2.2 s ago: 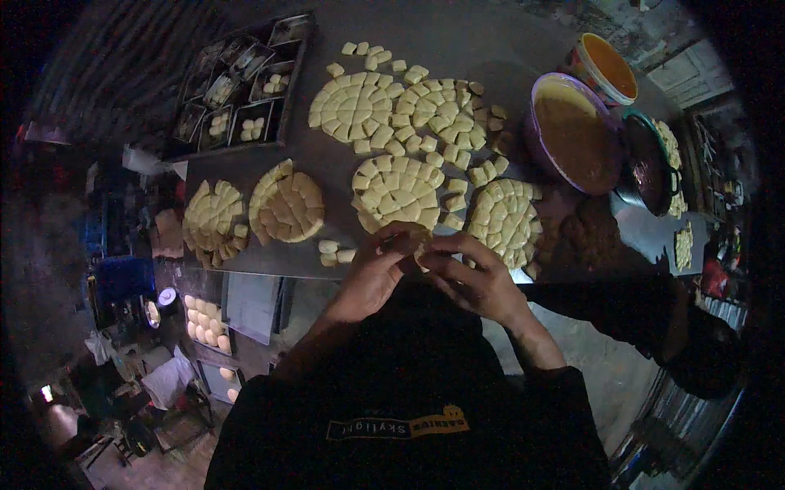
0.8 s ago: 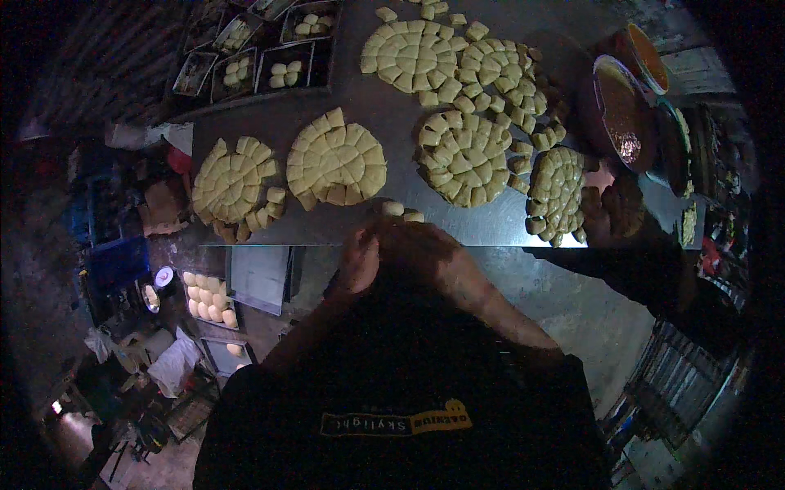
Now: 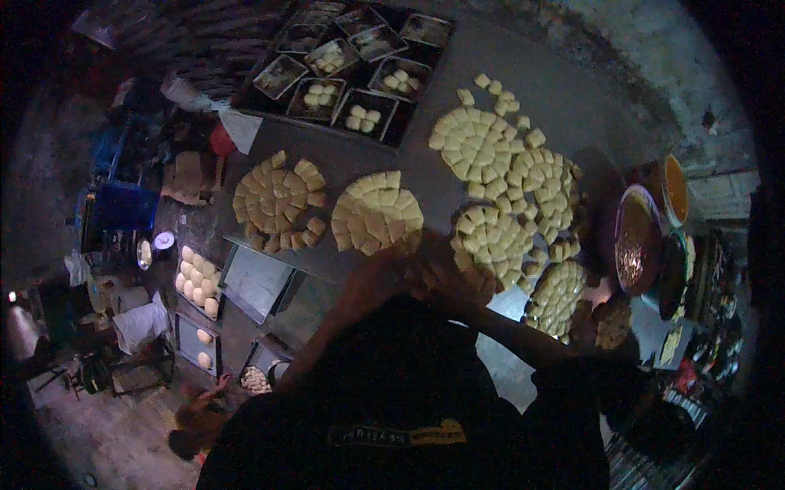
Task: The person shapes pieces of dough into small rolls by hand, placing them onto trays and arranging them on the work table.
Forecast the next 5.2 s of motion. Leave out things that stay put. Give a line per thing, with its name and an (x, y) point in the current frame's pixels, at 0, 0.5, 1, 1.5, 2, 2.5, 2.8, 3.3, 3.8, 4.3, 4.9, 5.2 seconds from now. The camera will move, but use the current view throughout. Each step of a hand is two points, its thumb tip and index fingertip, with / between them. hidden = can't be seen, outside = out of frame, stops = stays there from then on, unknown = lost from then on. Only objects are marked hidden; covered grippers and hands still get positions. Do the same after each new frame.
small filled dough roll: (403, 136) (396, 64) hidden hidden hidden hidden hidden hidden hidden hidden hidden hidden
cluster of small dough rolls: (423, 272) (394, 77) (405, 80) stops
small filled dough roll: hidden hidden hidden (296, 147) (475, 242) (577, 374) (608, 376) (598, 354) (587, 332) (574, 310) (481, 282) (469, 310)
left hand: (404, 286)/(397, 250) (335, 264)/(318, 236) (295, 249)/(284, 232) (299, 183)/(293, 165) (455, 243)/(458, 234) (551, 397)/(570, 376) (587, 387)/(615, 343) (527, 310)/(516, 261) (523, 284)/(513, 248) (557, 304)/(561, 289) (462, 279)/(466, 263) (453, 288)/(460, 283)
right hand: (423, 293)/(411, 277) (398, 69)/(403, 54) (302, 111)/(299, 97) (299, 153)/(292, 138) (467, 256)/(480, 239) (547, 371)/(543, 366) (598, 367)/(583, 367) (656, 270)/(655, 268) (659, 271)/(654, 269) (616, 288)/(598, 278) (485, 300)/(487, 263) (466, 341)/(466, 322)

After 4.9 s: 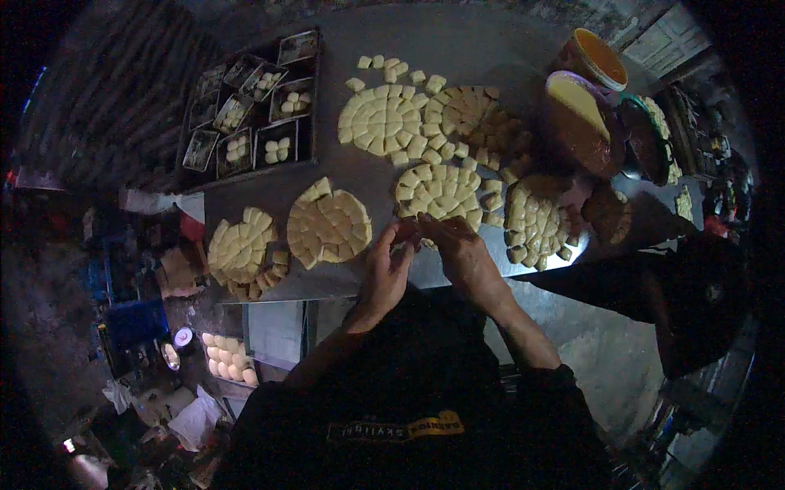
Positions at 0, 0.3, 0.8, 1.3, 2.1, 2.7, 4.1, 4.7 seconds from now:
small filled dough roll: (420, 235) (414, 265) (444, 261) (468, 274) (385, 267) hidden (392, 264) (392, 264)
left hand: (411, 243)/(409, 226) (401, 255)/(409, 247) (431, 260)/(429, 251) (479, 276)/(470, 255) (354, 260)/(348, 243) (421, 275)/(421, 255) (556, 209)/(490, 141) (421, 224)/(381, 207)
right hand: (444, 251)/(424, 216) (437, 297)/(424, 278) (464, 272)/(459, 250) (483, 277)/(474, 260) (397, 281)/(389, 263) (492, 229)/(492, 215) (591, 58)/(585, 61) (592, 55)/(588, 43)

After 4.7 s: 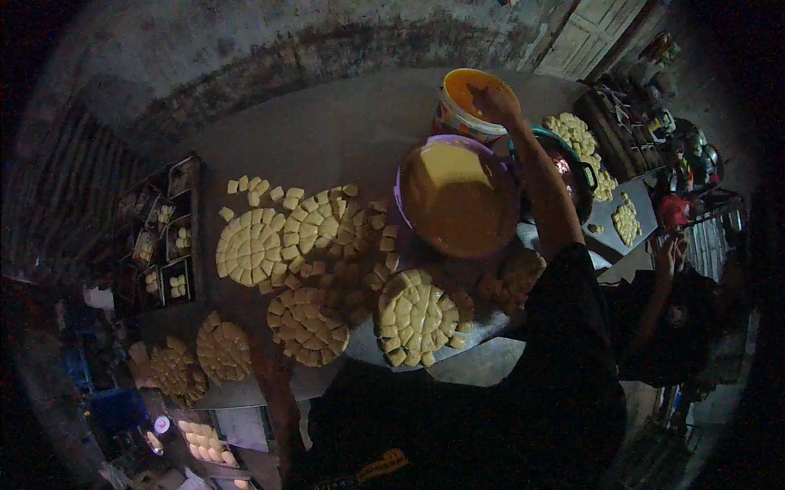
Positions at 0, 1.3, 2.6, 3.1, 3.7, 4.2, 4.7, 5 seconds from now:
small filled dough roll: hidden (270, 370) (319, 403) (293, 407) (276, 380) stops
small filled dough roll: hidden hidden hidden hidden hidden (372, 308) (334, 356) (360, 382)
left hand: (278, 357)/(252, 340) (279, 381)/(279, 366) (329, 404)/(328, 384) (299, 401)/(303, 390) (282, 386)/(266, 356) (295, 382)/(286, 359) (324, 360)/(327, 347) (384, 391)/(383, 372)
right hand: (476, 95)/(471, 81) (294, 376)/(280, 360) (341, 408)/(327, 400) (312, 417)/(294, 417) (280, 377)/(273, 365) (361, 314)/(360, 300) (345, 377)/(339, 358) (373, 380)/(370, 365)

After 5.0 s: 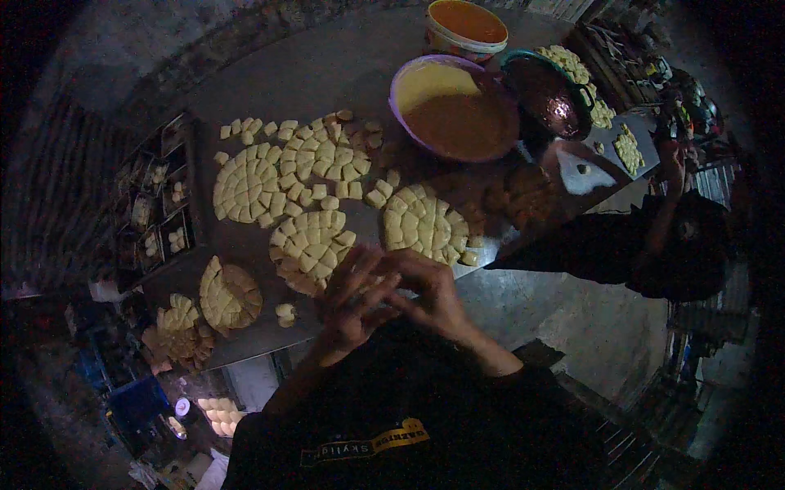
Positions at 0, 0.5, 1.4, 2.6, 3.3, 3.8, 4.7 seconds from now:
small filled dough roll: (372, 292) (382, 333) hidden (293, 306) (303, 320) (296, 345) (296, 313)
left hand: (399, 299)/(396, 275) (429, 322)/(416, 263) (293, 299)/(289, 270) (299, 296)/(302, 281) (309, 312)/(315, 297) (320, 347)/(315, 327) (298, 324)/(292, 293)
right hand: (386, 290)/(382, 272) (403, 318)/(401, 325) (444, 136)/(449, 127) (325, 316)/(297, 302) (329, 312)/(317, 300) (322, 348)/(308, 335) (313, 322)/(297, 304)

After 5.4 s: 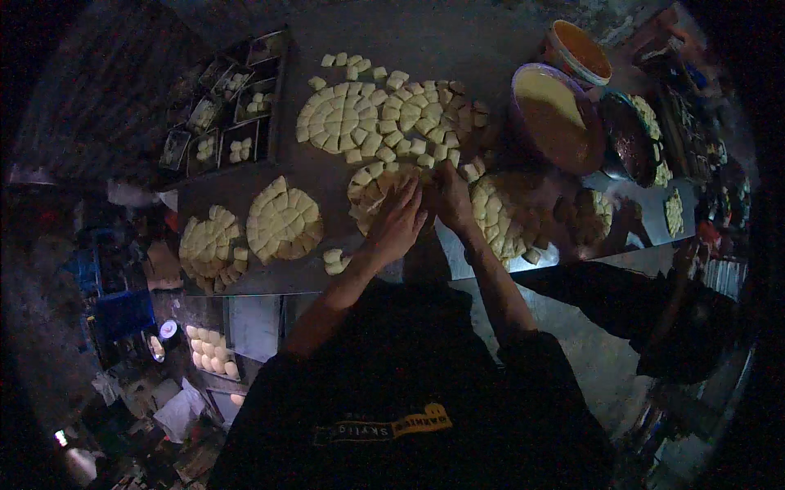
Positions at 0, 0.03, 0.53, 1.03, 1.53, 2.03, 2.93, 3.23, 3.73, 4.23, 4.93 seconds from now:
small filled dough roll: (434, 178) (432, 177) (497, 213) (514, 282) hidden hidden hidden (325, 282) (290, 320) (312, 311) (378, 293)
left hand: (425, 213)/(419, 190) (426, 213)/(420, 190) (490, 216)/(488, 201) (535, 301)/(555, 280) (521, 241)/(500, 193) (427, 256)/(419, 235) (377, 268)/(389, 252) (308, 284)/(313, 266) (287, 313)/(290, 297) (306, 316)/(307, 306) (375, 302)/(374, 284)
right hand: (429, 186)/(434, 164) (435, 184)/(440, 164) (504, 223)/(514, 192) (517, 293)/(520, 285) (603, 164)/(594, 167) (616, 143)/(618, 140) (455, 201)/(448, 194) (335, 279)/(332, 267) (300, 337)/(276, 325) (324, 326)/(315, 309) (380, 306)/(370, 292)

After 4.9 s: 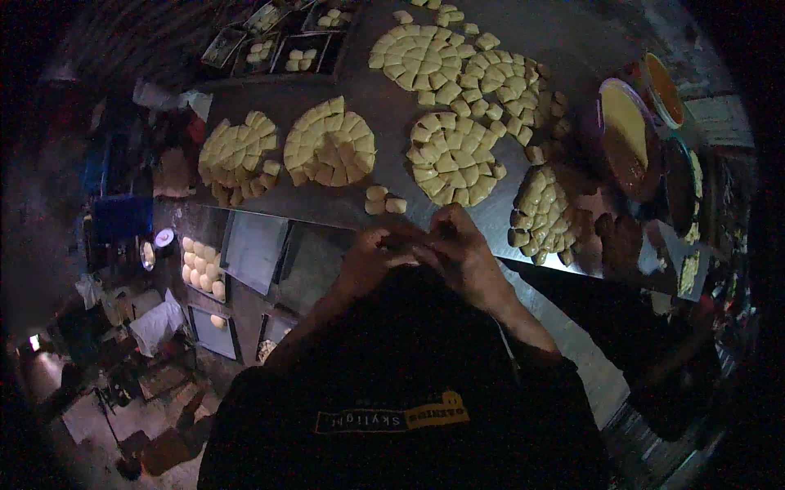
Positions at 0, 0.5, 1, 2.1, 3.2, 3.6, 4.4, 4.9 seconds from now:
small filled dough roll: (420, 246) (397, 191) hidden (217, 55) hidden hidden hidden hidden
small dough piece: hidden hidden hidden hidden (380, 149) (496, 268) hidden hidden
left hand: (415, 255)/(417, 236) (363, 218)/(366, 201) (304, 212)/(300, 195) (234, 290)/(242, 279) (368, 159)/(375, 142) (510, 292)/(538, 269) (507, 227)/(483, 164) (458, 207)/(443, 160)
right hand: (421, 260)/(416, 243) (402, 201)/(393, 182) (387, 208)/(376, 187) (235, 85)/(236, 74) (395, 165)/(395, 137) (485, 268)/(488, 261) (604, 145)/(607, 133) (605, 158)/(610, 140)

